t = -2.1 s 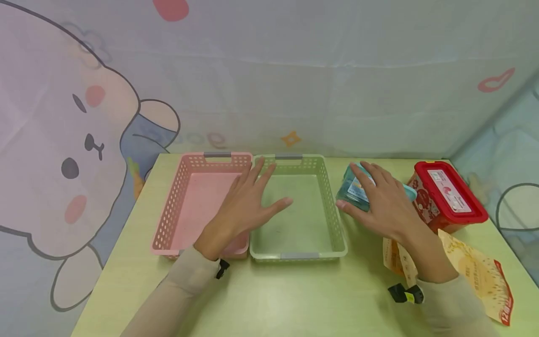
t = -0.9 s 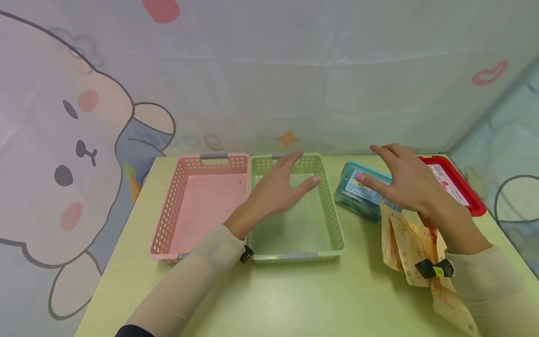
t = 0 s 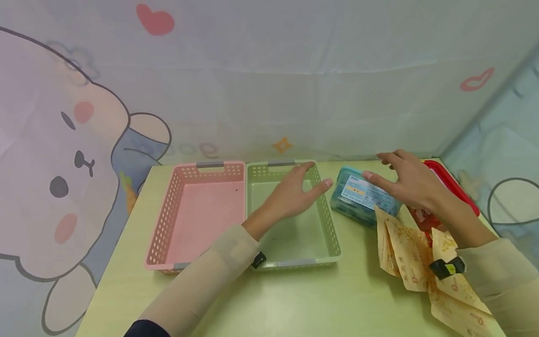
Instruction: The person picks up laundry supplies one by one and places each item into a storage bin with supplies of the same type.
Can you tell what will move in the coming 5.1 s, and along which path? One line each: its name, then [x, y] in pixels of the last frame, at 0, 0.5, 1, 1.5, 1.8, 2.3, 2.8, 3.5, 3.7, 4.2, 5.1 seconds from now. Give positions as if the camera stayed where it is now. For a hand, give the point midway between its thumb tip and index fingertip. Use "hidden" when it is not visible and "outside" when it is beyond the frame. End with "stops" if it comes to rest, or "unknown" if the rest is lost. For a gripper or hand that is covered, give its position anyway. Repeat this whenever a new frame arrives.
left hand: [318, 170] [331, 169] [339, 163] [342, 164] [344, 165] [347, 170] [348, 177] [346, 181] [346, 180] [342, 172] [346, 168]
right hand: [364, 167] [370, 166] [377, 167] [382, 170] [385, 177] [382, 191] [381, 193] [381, 191] [382, 190] [383, 188] [369, 211]

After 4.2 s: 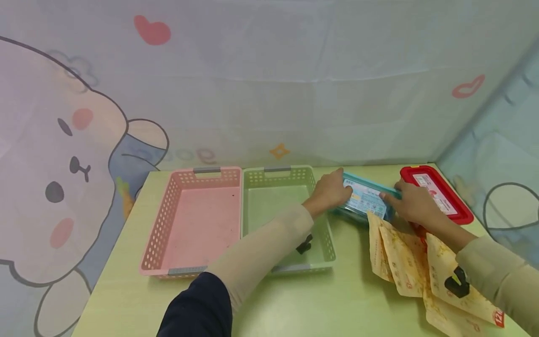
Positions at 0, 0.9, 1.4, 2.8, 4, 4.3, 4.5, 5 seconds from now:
light blue lidded laundry pod box: [363, 199] [364, 199] [362, 198] [366, 200] [366, 196] [368, 185] [363, 180] [341, 166]
left hand: [338, 176] [342, 172] [334, 175] [335, 183] [343, 189] [342, 171] [337, 166] [314, 149]
right hand: [378, 193] [364, 216] [357, 220] [367, 187] [367, 183] [370, 171] [366, 168] [346, 154]

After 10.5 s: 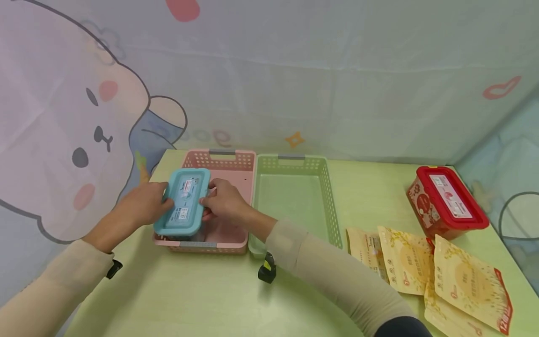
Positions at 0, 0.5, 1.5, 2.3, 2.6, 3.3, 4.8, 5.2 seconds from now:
left hand: [173, 199] [174, 190] [174, 191] [175, 191] [175, 192] [176, 191] [198, 178] [213, 175]
right hand: [206, 192] [206, 195] [206, 197] [206, 196] [206, 196] [206, 196] [215, 184] [230, 184]

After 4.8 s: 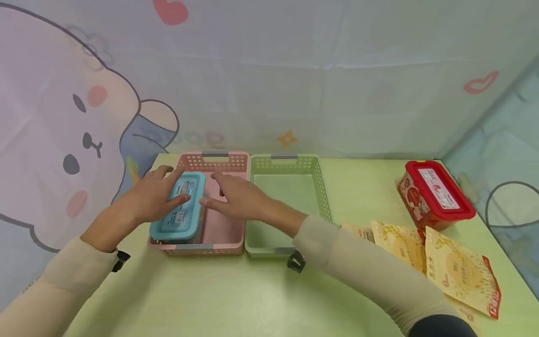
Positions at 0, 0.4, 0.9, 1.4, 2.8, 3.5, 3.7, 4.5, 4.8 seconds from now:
left hand: [192, 181] [207, 177] [221, 167] [231, 165] [258, 150] [273, 148] [277, 145] [299, 148] [317, 149]
right hand: [209, 186] [224, 185] [243, 181] [256, 175] [287, 162] [308, 155] [312, 154] [339, 146] [350, 140]

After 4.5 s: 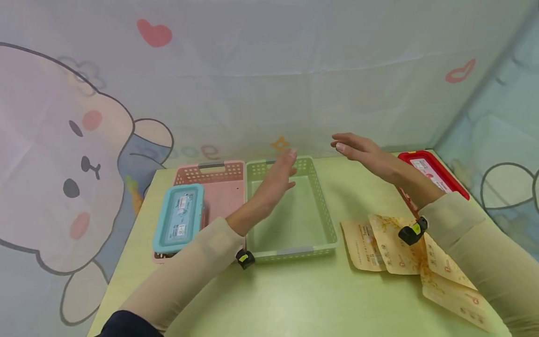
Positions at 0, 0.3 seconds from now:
left hand: [291, 151] [308, 150]
right hand: [330, 146] [340, 139]

